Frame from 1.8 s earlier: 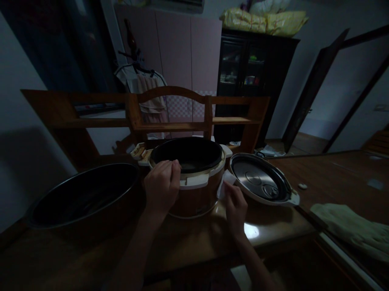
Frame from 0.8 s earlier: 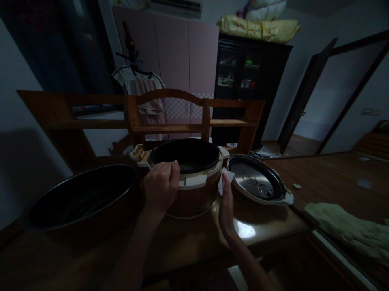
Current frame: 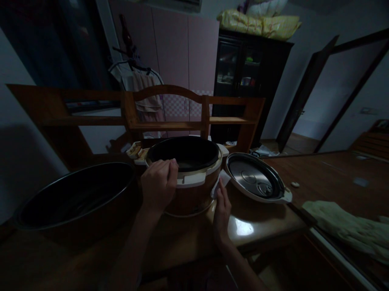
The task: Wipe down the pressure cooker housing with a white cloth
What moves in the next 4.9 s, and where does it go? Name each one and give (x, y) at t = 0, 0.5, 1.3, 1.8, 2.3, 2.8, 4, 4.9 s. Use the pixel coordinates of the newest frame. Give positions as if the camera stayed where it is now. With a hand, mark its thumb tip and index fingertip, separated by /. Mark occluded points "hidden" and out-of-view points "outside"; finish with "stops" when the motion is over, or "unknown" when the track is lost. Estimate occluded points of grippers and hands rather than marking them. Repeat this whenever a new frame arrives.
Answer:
white cloth: (221, 182) (222, 175) (224, 171) (221, 177) (178, 199) (176, 201) (176, 210) (202, 211)
left hand: (175, 163)/(177, 169) (175, 163)/(176, 170) (175, 163)/(177, 170) (167, 164)/(182, 166) (166, 167)/(182, 166) (167, 166)/(181, 167) (169, 165)/(180, 168) (173, 164)/(177, 171)
right hand: (221, 190)/(222, 178) (227, 178)/(227, 168) (224, 175)/(224, 166) (215, 186)/(222, 171) (181, 216)/(174, 206) (184, 218)/(174, 213) (185, 226)/(173, 215) (213, 224)/(200, 218)

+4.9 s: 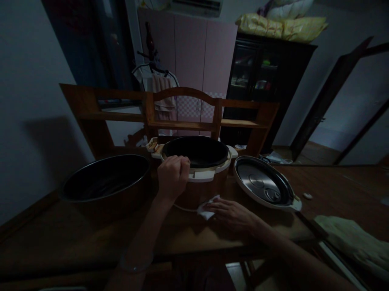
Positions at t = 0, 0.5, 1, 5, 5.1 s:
white cloth: (208, 208) (232, 194) (227, 186) (233, 170) (233, 171)
brown pressure cooker housing with white rim: (195, 174) (195, 174) (197, 173) (193, 182) (193, 183)
left hand: (186, 160)/(189, 166) (185, 160)/(189, 166) (185, 161)/(189, 165) (191, 169)/(186, 178) (191, 169)/(185, 178)
right hand: (218, 221)/(206, 214) (239, 203)/(231, 191) (232, 188)/(223, 180) (232, 161)/(227, 165) (232, 161)/(227, 166)

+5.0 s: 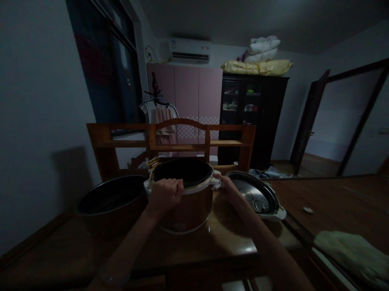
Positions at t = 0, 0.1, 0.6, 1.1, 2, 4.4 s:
white cloth: (216, 183) (217, 183) (216, 180) (216, 185) hidden (213, 235)
left hand: (181, 183)/(177, 191) (181, 182)/(176, 191) (182, 177)/(179, 183) (179, 178)/(177, 184) (170, 176)/(174, 181) (172, 174)/(173, 180)

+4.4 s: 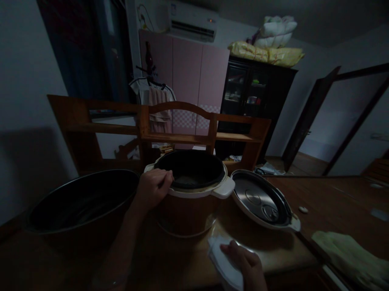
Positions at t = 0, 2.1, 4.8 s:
white cloth: (226, 261) (221, 210) hidden
right hand: (232, 243)/(219, 247) (210, 229)/(211, 217) unknown

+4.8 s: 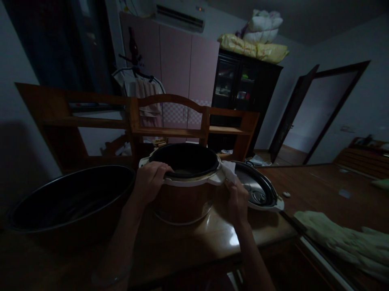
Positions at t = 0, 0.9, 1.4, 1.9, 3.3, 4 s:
white cloth: hidden (218, 188) (230, 174) hidden (187, 190) (166, 206)

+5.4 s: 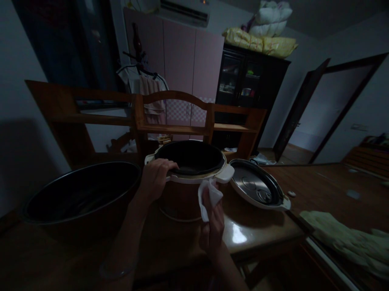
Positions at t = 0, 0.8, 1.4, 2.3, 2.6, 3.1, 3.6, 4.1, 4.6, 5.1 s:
white cloth: (208, 197) (192, 185) (190, 185) (191, 187) (192, 188) (236, 210) (233, 223) stops
right hand: (205, 218)/(207, 192) (186, 204)/(190, 183) (187, 203)/(193, 180) (189, 203)/(187, 188) (193, 204)/(192, 191) (238, 222)/(235, 213) (236, 223)/(233, 220) (232, 219)/(231, 218) (230, 221)/(230, 217) (228, 218)/(228, 218)

